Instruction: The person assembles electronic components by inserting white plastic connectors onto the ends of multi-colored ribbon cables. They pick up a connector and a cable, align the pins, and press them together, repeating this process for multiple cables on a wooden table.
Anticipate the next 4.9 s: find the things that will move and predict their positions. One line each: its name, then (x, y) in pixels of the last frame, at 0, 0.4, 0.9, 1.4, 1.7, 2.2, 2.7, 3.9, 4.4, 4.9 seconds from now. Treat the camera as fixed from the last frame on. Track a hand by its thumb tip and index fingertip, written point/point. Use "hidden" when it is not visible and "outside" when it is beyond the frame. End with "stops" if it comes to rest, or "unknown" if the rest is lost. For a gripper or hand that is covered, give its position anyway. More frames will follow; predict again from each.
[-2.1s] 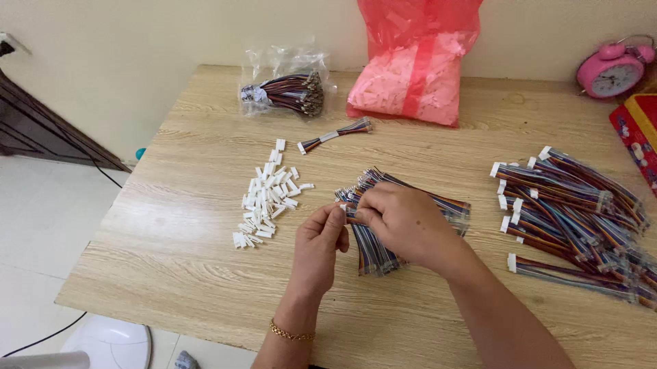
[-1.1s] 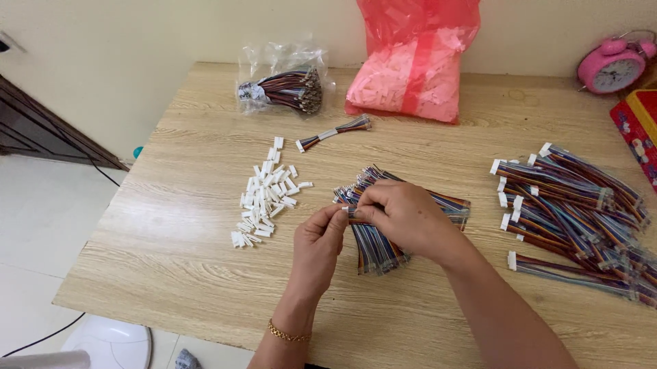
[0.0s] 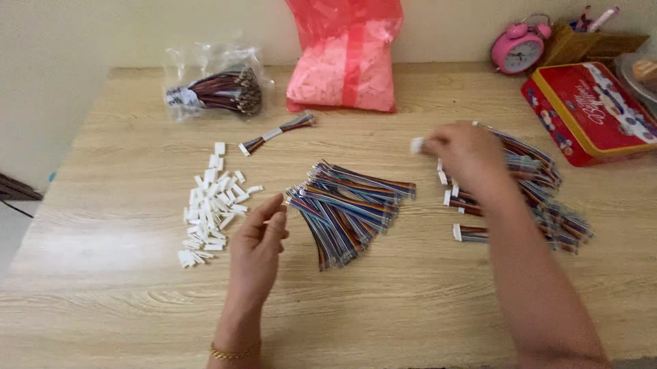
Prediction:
multi-colored ribbon cable: (370, 179) (367, 178) (355, 132) (269, 183) (273, 186) (279, 195) (315, 212) (337, 200) (342, 201) (344, 200)
left hand: (281, 216)/(281, 197) (296, 235)/(298, 218) (310, 234)/(315, 222) (305, 196)/(316, 196) (299, 196)/(308, 199) (271, 195)/(281, 204) (264, 197)/(272, 203) (296, 204)/(305, 204) (293, 205)/(302, 200) (285, 206)/(296, 198)
right hand: (426, 146)/(431, 145) (405, 204)/(403, 178) (408, 148)/(408, 148) (321, 199)/(312, 197) (326, 201)/(316, 196) (331, 202)/(322, 199) (352, 190)/(350, 169) (309, 213)/(302, 209) (315, 213)/(314, 215) (299, 211)/(299, 220)

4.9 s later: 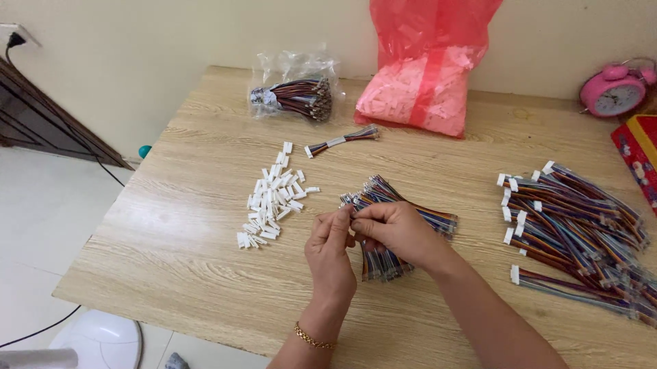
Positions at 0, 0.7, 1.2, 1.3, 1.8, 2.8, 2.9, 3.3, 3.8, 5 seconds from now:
multi-colored ribbon cable: (400, 218) (395, 226) (394, 224) (392, 226) (389, 228) (401, 220) (402, 221) (402, 223) (409, 224) (410, 224)
left hand: (343, 214)/(353, 209) (317, 195)/(314, 184) (306, 194)/(305, 196) (313, 190)/(312, 179) (344, 213)/(344, 197) (329, 213)/(334, 192) (328, 213)/(335, 195) (333, 214)/(340, 199) (337, 217)/(344, 201) (339, 222)/(344, 206)
right hand: (355, 222)/(352, 230) (374, 200)/(372, 206) (372, 202)/(371, 207) (370, 204)/(370, 209) (366, 211)/(367, 218) (360, 224)/(364, 228) (360, 225)/(364, 229) (359, 227)/(362, 233) (362, 227)/(365, 231) (362, 226)/(368, 229)

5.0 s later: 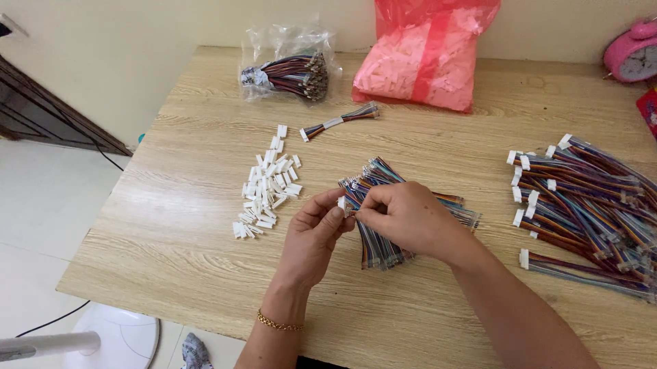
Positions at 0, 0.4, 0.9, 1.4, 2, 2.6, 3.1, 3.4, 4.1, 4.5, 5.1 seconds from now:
multi-colored ribbon cable: (413, 211) (413, 211) (412, 210) (416, 211) (419, 199) (409, 202) (407, 206) (366, 191) (343, 176) (326, 184) (331, 191)
white plastic connector: (342, 205) (343, 205) (343, 204) (345, 204) (353, 204) (348, 202) (346, 206) (304, 194) hidden hidden hidden
left hand: (338, 210)/(343, 193) (340, 210)/(345, 193) (339, 209)/(342, 193) (343, 210)/(347, 192) (353, 210)/(354, 194) (347, 209)/(350, 194) (345, 214)/(346, 198) (303, 202)/(303, 186) (337, 189)/(328, 179) (362, 191)/(365, 188) (318, 182)/(326, 182)
right hand: (361, 215)/(367, 218) (361, 216)/(366, 219) (362, 215)/(368, 216) (361, 217)/(369, 218) (366, 209)/(369, 208) (358, 216)/(367, 213) (355, 222)/(362, 218) (407, 179)/(404, 166) (390, 177)/(388, 182) (373, 189)/(376, 191) (379, 188)/(376, 193)

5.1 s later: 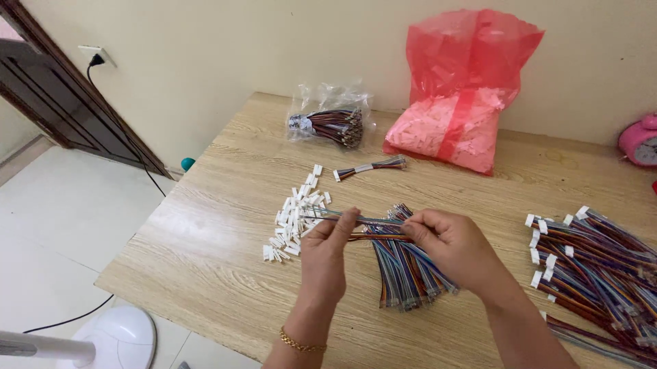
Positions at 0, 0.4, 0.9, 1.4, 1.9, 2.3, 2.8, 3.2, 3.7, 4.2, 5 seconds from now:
multi-colored ribbon cable: (361, 225) (367, 228) (413, 245) (415, 248) (416, 251) (416, 254) (417, 255) (419, 256) (421, 257) (420, 256) (423, 252)
left hand: (351, 215)/(357, 216) (327, 213)/(334, 215) (369, 227)/(375, 228) (373, 231)/(380, 226) (370, 227)/(378, 229) (374, 232)/(381, 225) (372, 231)/(381, 232) (366, 228)/(374, 231) (362, 224)/(370, 226) (358, 250)/(365, 249) (355, 238)/(360, 243)
right hand: (406, 228)/(402, 233) (416, 225)/(411, 233) (384, 236)/(379, 231) (387, 240)/(384, 242) (381, 239)/(374, 239) (383, 237)/(380, 243) (387, 239)/(389, 245) (382, 239)/(378, 243) (377, 236)/(373, 237) (390, 227)/(389, 230) (384, 244)/(389, 248)

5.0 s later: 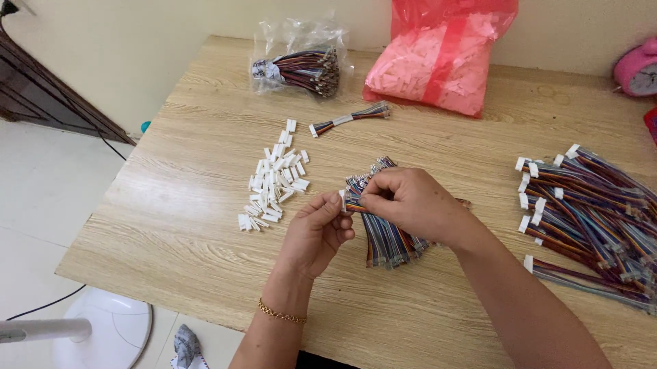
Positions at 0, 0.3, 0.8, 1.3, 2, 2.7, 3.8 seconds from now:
left hand: (333, 196)/(340, 202) (335, 196)/(343, 200) (337, 195)/(345, 204) (340, 195)/(351, 201) (339, 196)/(347, 203) (339, 194)/(350, 203) (346, 197)/(358, 198)

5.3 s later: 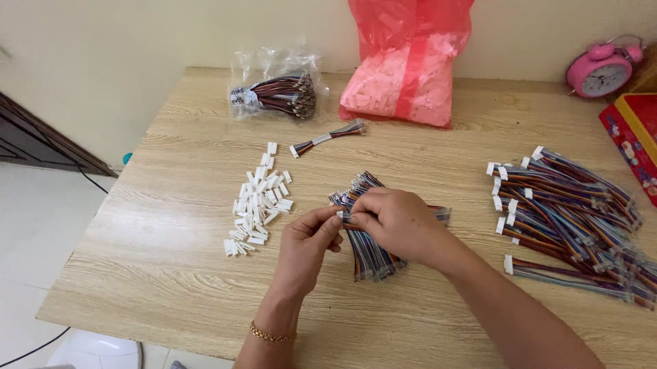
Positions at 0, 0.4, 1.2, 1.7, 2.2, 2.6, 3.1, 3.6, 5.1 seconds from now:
multi-colored ribbon cable: (396, 217) (401, 216) (548, 182) hidden hidden hidden hidden hidden hidden
white plastic connector: (340, 215) (344, 215) (491, 169) hidden hidden hidden hidden hidden hidden
multi-colored ribbon cable: hidden hidden (401, 196) (408, 174) (328, 206) (309, 194) (306, 189) (324, 199) (371, 211)
left hand: (338, 219)/(344, 211) (343, 220)/(348, 211) (342, 235)/(342, 220) (346, 238)/(350, 225) (347, 216)/(354, 205) (334, 207)/(338, 199) (334, 205)/(345, 207) (301, 200)/(310, 198) (327, 210)/(334, 209)
right hand: (353, 220)/(358, 217) (358, 214)/(359, 214) (423, 213)/(423, 196) (433, 180)/(437, 176) (365, 203)/(350, 214) (360, 208)/(357, 209) (359, 210)/(357, 211) (378, 213)/(375, 214) (341, 215)/(332, 215)

